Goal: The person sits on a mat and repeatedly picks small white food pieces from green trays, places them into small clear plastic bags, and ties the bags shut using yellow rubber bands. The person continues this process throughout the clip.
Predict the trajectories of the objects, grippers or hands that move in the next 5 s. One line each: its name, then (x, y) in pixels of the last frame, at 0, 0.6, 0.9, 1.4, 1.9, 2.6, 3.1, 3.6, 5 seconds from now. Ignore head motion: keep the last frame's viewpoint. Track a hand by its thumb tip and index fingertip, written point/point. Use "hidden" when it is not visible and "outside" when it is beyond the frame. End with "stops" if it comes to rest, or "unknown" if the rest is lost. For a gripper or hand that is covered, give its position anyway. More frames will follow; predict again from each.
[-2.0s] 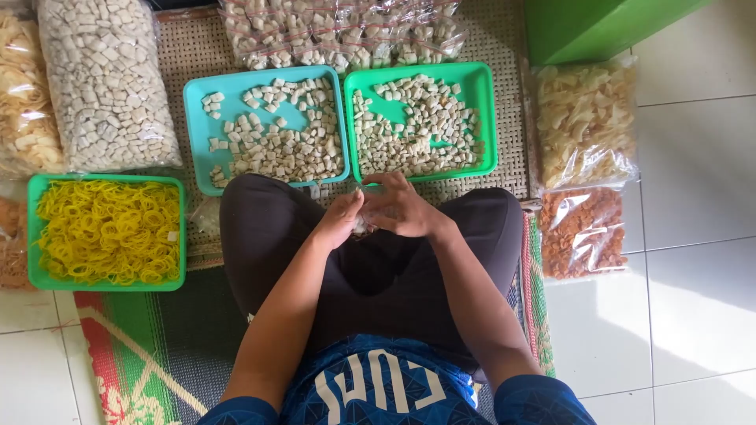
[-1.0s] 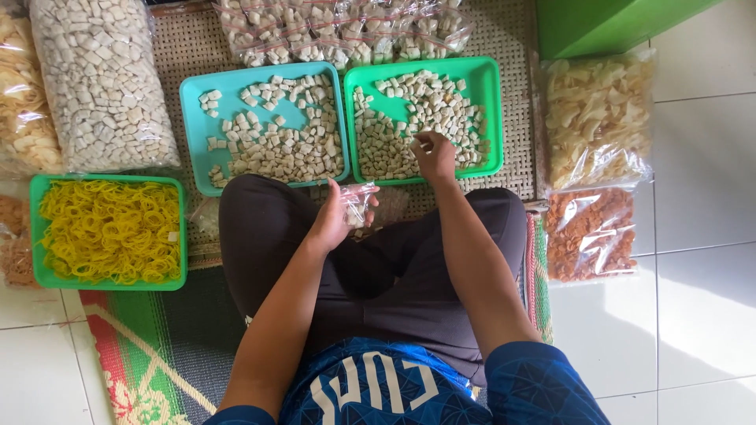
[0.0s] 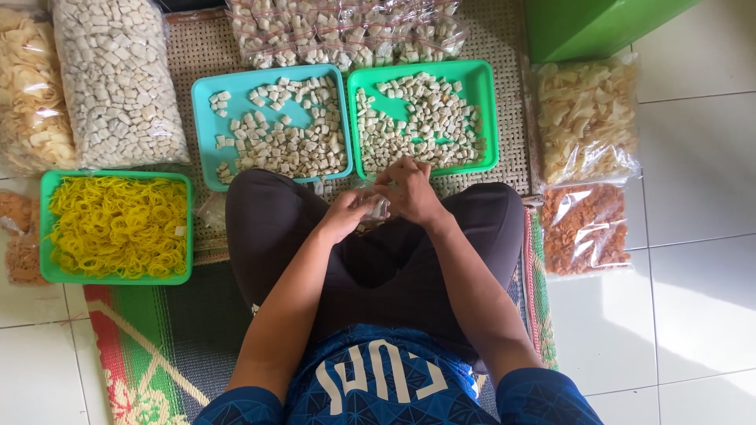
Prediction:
small clear zip bag of white food pieces: (376, 208) (373, 192) (362, 185) (361, 186) (363, 201) (372, 193) (354, 177) (362, 200) (358, 178)
left hand: (392, 196)/(393, 201) (380, 196)/(385, 185) (339, 163)/(375, 175) (349, 164)/(368, 176) (359, 171)/(373, 191) (378, 191)/(381, 193) (333, 158)/(366, 165) (360, 173)/(374, 186) (350, 159)/(372, 171)
right hand: (375, 190)/(378, 185) (432, 147)/(427, 140) (418, 153)/(416, 144) (380, 151)/(384, 141) (367, 190)/(369, 182) (434, 146)/(433, 138) (429, 143)/(430, 141) (363, 182)/(363, 177) (423, 145)/(422, 142)

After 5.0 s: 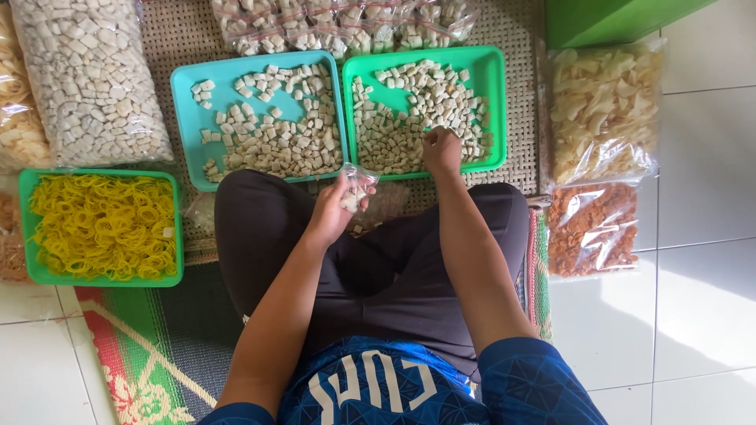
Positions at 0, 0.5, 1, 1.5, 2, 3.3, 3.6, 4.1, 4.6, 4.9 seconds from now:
small clear zip bag of white food pieces: (354, 190) (355, 214) (366, 228) (351, 202) (350, 199) (363, 228) (360, 210) (355, 204) (353, 228) (362, 230)
left hand: (346, 170)/(370, 180) (350, 185)/(362, 199) (391, 217)/(376, 237) (359, 193)/(367, 194) (336, 175)/(364, 187) (386, 210)/(373, 235) (371, 199)/(378, 206) (335, 176)/(370, 191) (351, 191)/(370, 208) (377, 216)/(374, 219)
right hand: (426, 142)/(425, 139) (358, 197)/(359, 193) (368, 202)/(365, 200) (428, 158)/(428, 148) (418, 150)/(419, 144) (368, 202)/(362, 199) (430, 151)/(428, 145) (415, 152)/(421, 135) (352, 230)/(352, 218) (368, 212)/(371, 211)

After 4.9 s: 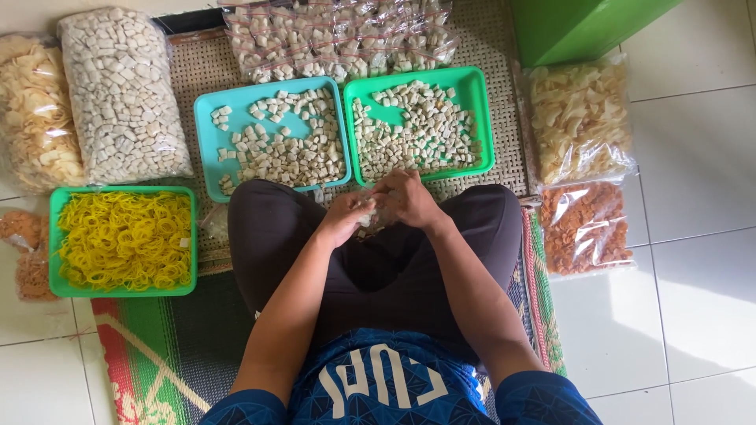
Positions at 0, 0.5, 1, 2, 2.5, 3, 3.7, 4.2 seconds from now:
small clear zip bag of white food pieces: (367, 214) (366, 196) (357, 190) (359, 212) (368, 212) (363, 194) (363, 201) (363, 208)
left hand: (380, 200)/(378, 205) (375, 193)/(376, 193) (351, 168)/(368, 177) (348, 172)/(369, 196) (374, 194)/(363, 216) (368, 177)/(379, 191) (345, 166)/(380, 189) (350, 171)/(368, 197)
right hand: (372, 195)/(375, 196) (431, 155)/(429, 148) (410, 155)/(407, 145) (355, 200)/(358, 194) (370, 184)/(370, 174) (408, 158)/(402, 145) (375, 173)/(374, 168) (365, 190)/(368, 191)

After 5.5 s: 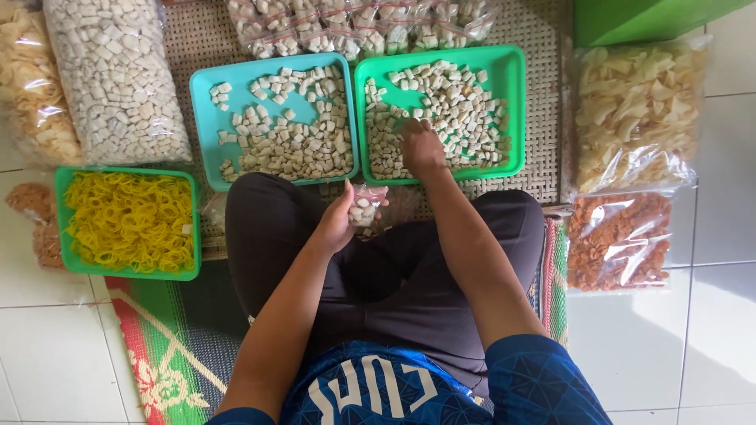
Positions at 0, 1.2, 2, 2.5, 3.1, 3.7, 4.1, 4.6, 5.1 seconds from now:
small clear zip bag of white food pieces: (365, 207) (368, 237) (360, 213) (363, 211) (361, 240) (374, 222) (379, 219) (384, 226) (424, 197)
left hand: (349, 177)/(384, 196) (381, 229)/(386, 227) (378, 209)/(377, 207) (345, 187)/(374, 202) (355, 205)/(359, 245) (364, 197)/(369, 210) (373, 201)/(371, 199) (376, 211)/(374, 210) (240, 233)/(237, 230)
right hand: (405, 143)/(396, 136) (372, 232)/(377, 225) (428, 169)/(425, 159) (395, 162)/(397, 155) (351, 230)/(357, 221) (372, 207)/(378, 193) (385, 201)/(384, 199) (390, 216)/(399, 214) (426, 200)/(428, 198)

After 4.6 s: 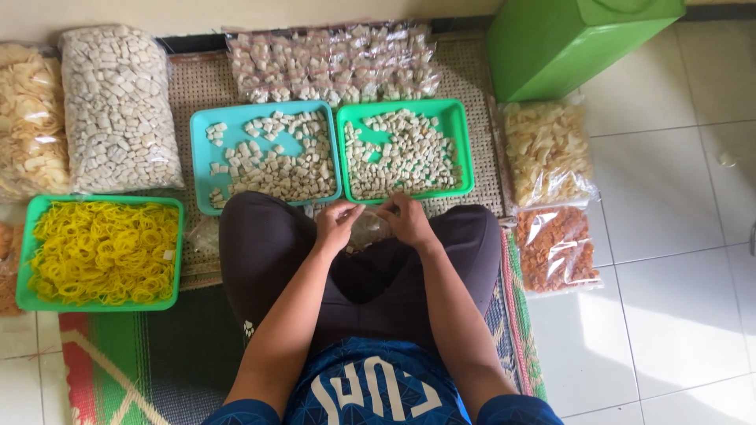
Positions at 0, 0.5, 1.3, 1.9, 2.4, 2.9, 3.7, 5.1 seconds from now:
small clear zip bag of white food pieces: (370, 222) (401, 203) (265, 92) (216, 51) stops
left hand: (363, 205)/(361, 205) (245, 220)/(242, 219) (227, 257)/(221, 276) (225, 254)/(224, 270) (227, 249)/(228, 261) (233, 239)/(231, 247) (304, 238)/(281, 217) (350, 217)/(349, 215)
right hand: (376, 210)/(382, 209) (402, 203)/(403, 203) (245, 104)/(251, 105) (197, 55)/(203, 56) (249, 111)/(253, 109) (352, 239)/(353, 233) (354, 229)/(358, 218) (380, 205)/(380, 210)

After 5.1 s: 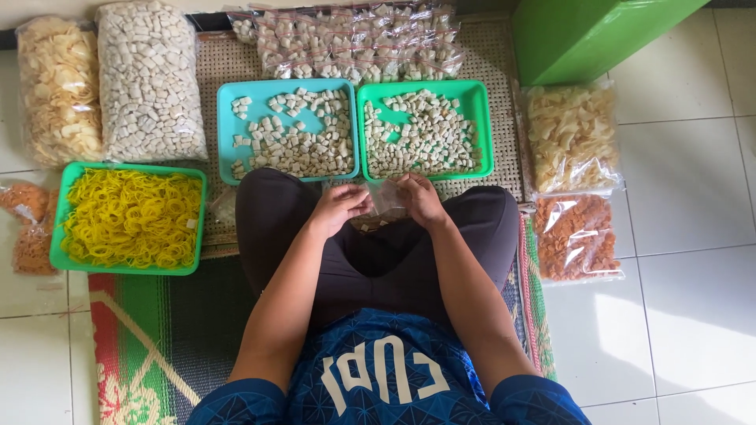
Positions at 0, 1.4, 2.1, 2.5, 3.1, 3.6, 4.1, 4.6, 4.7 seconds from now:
small empty clear zip bag: (382, 196) (365, 204) (366, 211) (368, 212) (371, 211) (370, 206) (373, 206) (364, 217) (367, 214)
left hand: (369, 193)/(368, 191) (370, 189)/(370, 189) (368, 196)/(368, 194) (368, 198)/(368, 195) (372, 201)/(367, 197) (369, 202)/(371, 194) (365, 205)/(365, 194) (379, 193)/(374, 187) (383, 195)/(381, 200)
right hand: (399, 183)/(399, 188) (376, 192)/(372, 199) (369, 206)/(369, 201) (374, 201)/(372, 201) (379, 197)/(377, 197) (378, 201)/(377, 194) (386, 199)/(384, 194) (367, 210)/(374, 207) (370, 209)/(379, 207)

